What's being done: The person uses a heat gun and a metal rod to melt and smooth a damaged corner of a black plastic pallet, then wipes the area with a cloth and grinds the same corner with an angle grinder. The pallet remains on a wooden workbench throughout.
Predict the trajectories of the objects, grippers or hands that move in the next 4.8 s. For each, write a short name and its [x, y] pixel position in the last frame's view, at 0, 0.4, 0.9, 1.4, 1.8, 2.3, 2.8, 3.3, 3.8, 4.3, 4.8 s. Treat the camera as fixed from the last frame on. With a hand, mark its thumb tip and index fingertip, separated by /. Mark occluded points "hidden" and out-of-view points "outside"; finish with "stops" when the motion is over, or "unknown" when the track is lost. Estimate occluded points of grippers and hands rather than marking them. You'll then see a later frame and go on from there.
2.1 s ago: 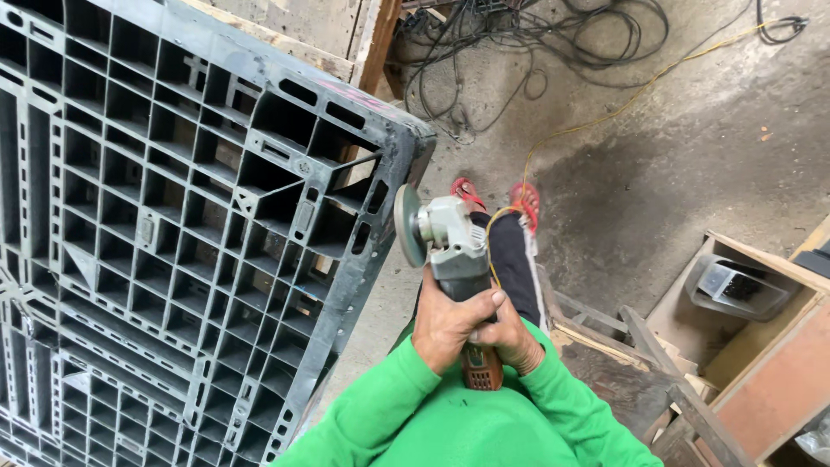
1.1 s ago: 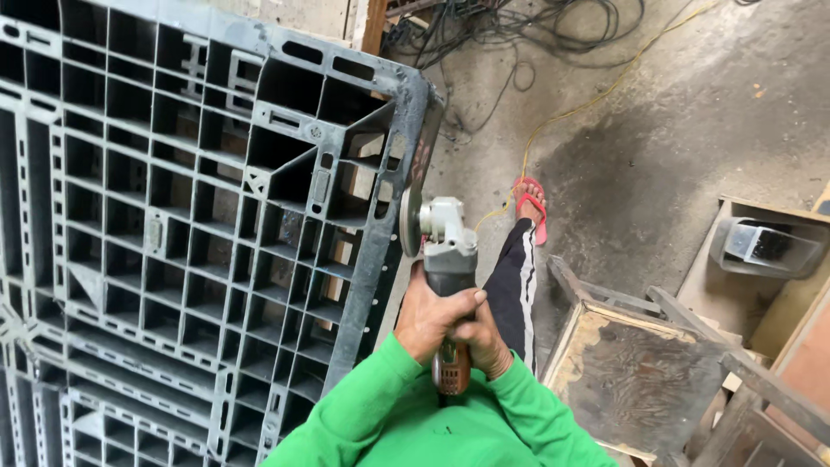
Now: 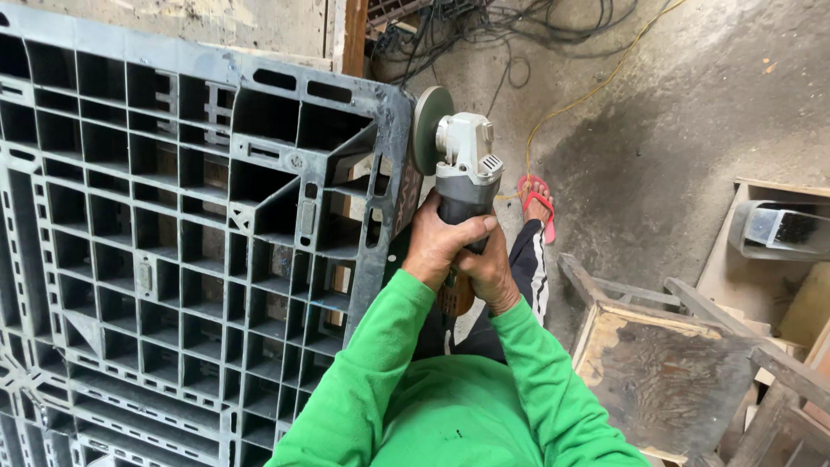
angle grinder: [464, 198] [455, 192] [427, 196] [429, 218] [405, 280] [452, 232] [445, 199] [446, 200] [424, 288] [418, 336] [415, 291]
left hand: [488, 218]/[472, 189] [479, 208]/[467, 183] [447, 204]/[435, 174] [435, 222]/[434, 192] [421, 306]/[398, 268] [470, 261]/[433, 232] [467, 218]/[444, 193] [468, 216]/[449, 195] [440, 317]/[423, 280] [429, 371]/[428, 321] [436, 322]/[422, 275]
right hand: [456, 253]/[461, 207] [469, 252]/[456, 202] [454, 253]/[439, 204] [461, 260]/[446, 209] [415, 338]/[402, 285] [463, 285]/[438, 251] [449, 251]/[442, 214] [447, 252]/[441, 214] [428, 337]/[419, 293] [420, 385]/[433, 314] [412, 338]/[422, 279]

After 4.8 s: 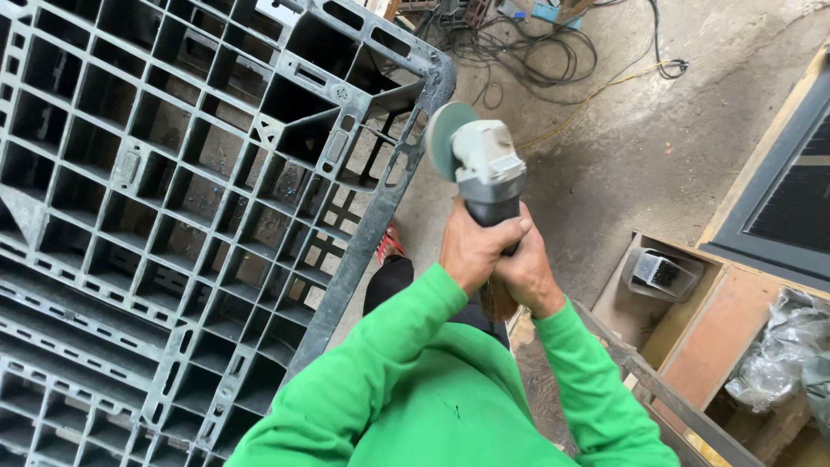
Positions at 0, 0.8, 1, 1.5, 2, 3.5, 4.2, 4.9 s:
angle grinder: [492, 204] [494, 209] [514, 208] outside outside outside outside outside
left hand: [522, 220]/[496, 193] [505, 229]/[470, 216] [533, 218]/[507, 203] [689, 195]/[711, 106] [722, 58]/outside outside outside outside
right hand: [479, 250]/[492, 200] [473, 246]/[468, 235] [496, 242]/[489, 221] [751, 57]/[684, 67] outside outside outside outside

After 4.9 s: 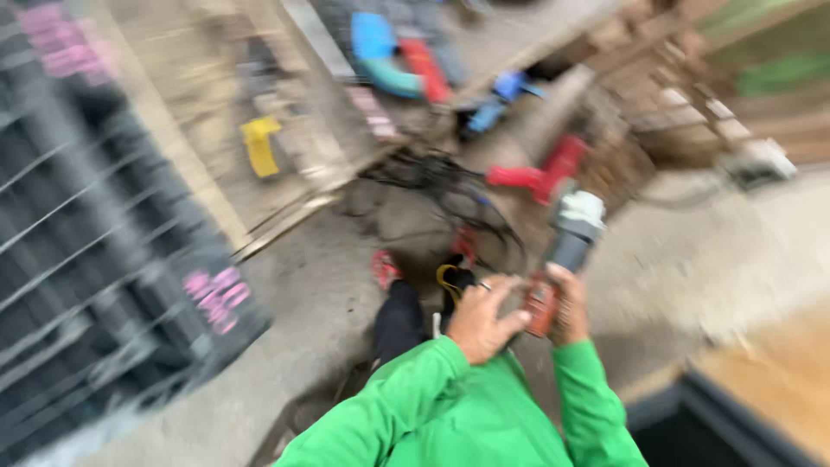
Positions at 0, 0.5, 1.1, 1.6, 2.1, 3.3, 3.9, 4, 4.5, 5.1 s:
angle grinder: [565, 253] [626, 210] [596, 195] [596, 184] [596, 183] [444, 295] stops
black plastic pallet: [84, 253] [84, 253] [84, 253] [84, 253] [84, 253] [84, 253] outside [37, 339] [44, 303] [35, 314]
left hand: [525, 322]/[519, 286] [580, 289]/[569, 247] [582, 250]/[577, 225] [581, 250]/[576, 228] [563, 263]/[558, 243] [253, 404]/[258, 386] [128, 459]/[140, 431] [141, 451]/[155, 428] [158, 429]/[168, 407] outside/[116, 457]
right hand: [556, 270]/[542, 275] [576, 238]/[575, 244] [577, 199]/[593, 190] [574, 183]/[586, 182] [574, 181]/[587, 187] [231, 307]/[236, 273] [120, 260]/[109, 207] [117, 275]/[104, 223] [113, 299]/[100, 242] [132, 271]/[126, 262]

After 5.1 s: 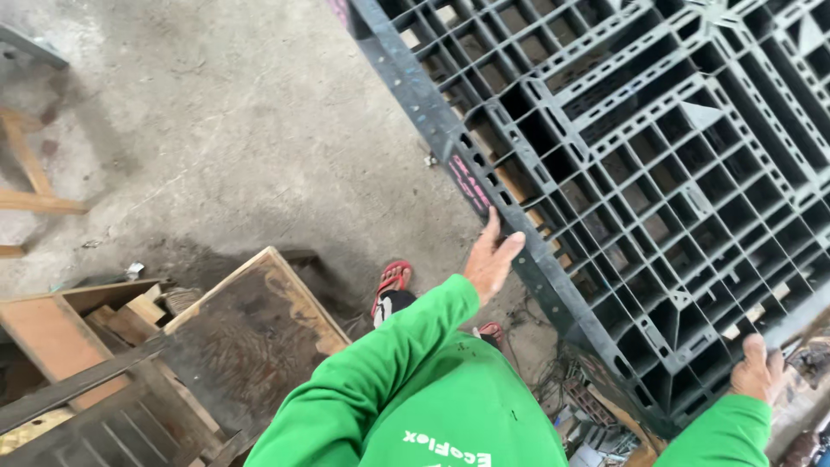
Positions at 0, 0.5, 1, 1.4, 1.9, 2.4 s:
black plastic pallet: [642, 149] [649, 134] [660, 195] [637, 164] [696, 192] [703, 183]
left hand: [518, 238]/[489, 211] [532, 226]/[472, 201] [516, 177]/[453, 138] [704, 423]/[758, 370] [669, 372]/[670, 345] [641, 362]/[634, 330]
right hand: [750, 346]/[748, 332] [723, 350]/[727, 347] [619, 384]/[621, 373] [485, 344]/[495, 320] [637, 437]/[633, 420] [751, 441]/[760, 427]

